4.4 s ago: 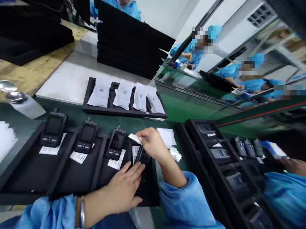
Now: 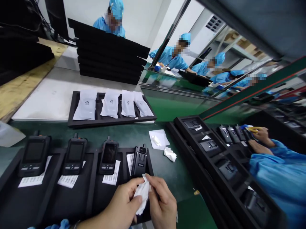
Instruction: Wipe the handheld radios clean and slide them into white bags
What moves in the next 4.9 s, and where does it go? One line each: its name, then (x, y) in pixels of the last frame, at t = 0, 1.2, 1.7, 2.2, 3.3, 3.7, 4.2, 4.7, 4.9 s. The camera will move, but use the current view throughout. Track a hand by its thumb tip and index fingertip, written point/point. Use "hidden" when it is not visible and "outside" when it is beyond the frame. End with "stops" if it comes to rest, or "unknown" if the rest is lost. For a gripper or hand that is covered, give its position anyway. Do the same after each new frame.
black handheld radio: (140, 162) (140, 162) (139, 162) (139, 158) (132, 163) stops
white cleaning cloth: (142, 194) outside stops
left hand: (145, 198)/(146, 181) outside (110, 201)/(114, 189) (140, 174)/(138, 163) (132, 182)/(127, 172) (134, 178)/(130, 169) (136, 178)/(130, 168) (133, 180)/(127, 170) (133, 180)/(128, 172)

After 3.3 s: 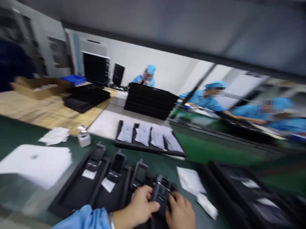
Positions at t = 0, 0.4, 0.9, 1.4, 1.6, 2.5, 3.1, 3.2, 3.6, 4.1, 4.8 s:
black handheld radio: (162, 194) (161, 193) (162, 192) (161, 192) (161, 193) (160, 190) (164, 203) (163, 202) (163, 205) (163, 206) (162, 194)
white barcode label sheet: hidden hidden hidden hidden hidden (167, 199) (196, 216) (188, 210) (185, 209) (181, 201) (189, 216)
left hand: (163, 208)/(157, 198) (166, 203)/(160, 196) (167, 203)/(160, 194) (165, 202)/(158, 194) (165, 203)/(158, 196) (163, 198)/(158, 193) (166, 216)/(161, 205) (164, 217)/(161, 206) (162, 219)/(161, 207) (162, 219)/(161, 209) (162, 203)/(159, 196)
right hand: (169, 209)/(165, 199) (174, 207)/(170, 194) (174, 209)/(168, 197) (172, 207)/(165, 192) (173, 206)/(165, 194) (170, 202)/(165, 192) (190, 211)/(187, 211) (187, 208)/(182, 210) (184, 208)/(181, 212) (180, 203)/(177, 206) (186, 223)/outside

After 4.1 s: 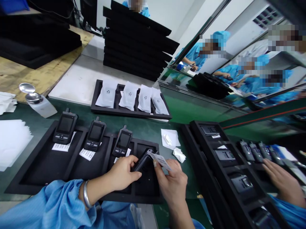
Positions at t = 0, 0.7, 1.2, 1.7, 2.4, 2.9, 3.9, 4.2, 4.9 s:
black handheld radio: (142, 162) (142, 155) (143, 156) (149, 166) (151, 160) (148, 148) (148, 144) stops
white barcode label sheet: (160, 160) (164, 167) (153, 158) (151, 157) (148, 154) hidden hidden hidden hidden
white barcode label sheet: (127, 153) (127, 153) (127, 153) (127, 153) (127, 153) (127, 153) (127, 153) (119, 164) (126, 172)
left hand: (140, 174)/(140, 166) (141, 164)/(139, 157) (145, 166)/(140, 158) (148, 177)/(145, 170) (149, 179)/(145, 162) (137, 172)/(140, 169) (114, 158)/(112, 155) (114, 157)/(112, 154) (123, 169)/(124, 175)
right hand: (158, 162)/(156, 164) (160, 171)/(160, 175) (155, 167)/(155, 172) (174, 156)/(167, 151) (156, 138)/(158, 141) (143, 127)/(144, 126) (129, 154)/(129, 150) (130, 155)/(128, 154) (133, 173)/(136, 168)

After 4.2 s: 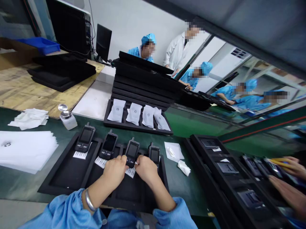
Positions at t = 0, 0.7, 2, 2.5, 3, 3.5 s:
white barcode label sheet: (131, 171) (140, 174) (137, 146) (143, 144) (147, 164) (138, 165)
left hand: (125, 166)/(123, 163) (135, 175)/(137, 180) (132, 177)/(133, 178) (130, 177)/(132, 178) (130, 174)/(132, 176) (128, 166)/(128, 156)
right hand: (139, 165)/(137, 164) (145, 178)/(146, 175) (144, 149)/(138, 145) (148, 150)/(146, 147) (149, 169)/(154, 177) (141, 168)/(145, 173)

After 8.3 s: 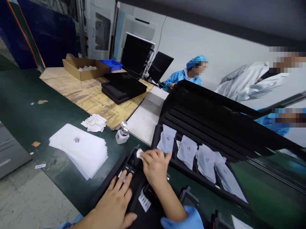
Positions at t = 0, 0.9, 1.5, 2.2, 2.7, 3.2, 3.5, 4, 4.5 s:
small crumpled white wipe: (140, 153) (137, 166) (133, 149) (180, 189) (164, 185) (154, 171) (167, 181) (218, 216) (186, 199)
right hand: (139, 160)/(135, 159) (138, 161)/(133, 161) (137, 153)/(134, 150) (187, 192)/(182, 187) (166, 183)/(161, 181) (161, 174)/(154, 172) (174, 185)/(168, 184) (228, 223)/(219, 216) (193, 209)/(187, 204)

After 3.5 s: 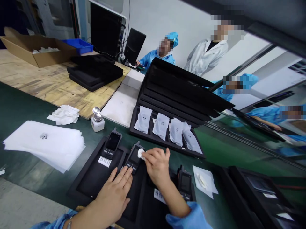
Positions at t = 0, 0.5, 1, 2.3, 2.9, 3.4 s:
small crumpled white wipe: (141, 153) (177, 169) (157, 163) (197, 178) (184, 172) (197, 183)
left hand: (124, 195)/(135, 176) (149, 216)/(155, 194) (158, 215)/(160, 190) outside/(194, 213) outside/(190, 210) outside/(189, 210)
right hand: (146, 155)/(141, 156) (183, 171)/(178, 169) (162, 169)/(157, 167) (207, 182)/(199, 178) (192, 177)/(184, 175) (205, 189)/(197, 185)

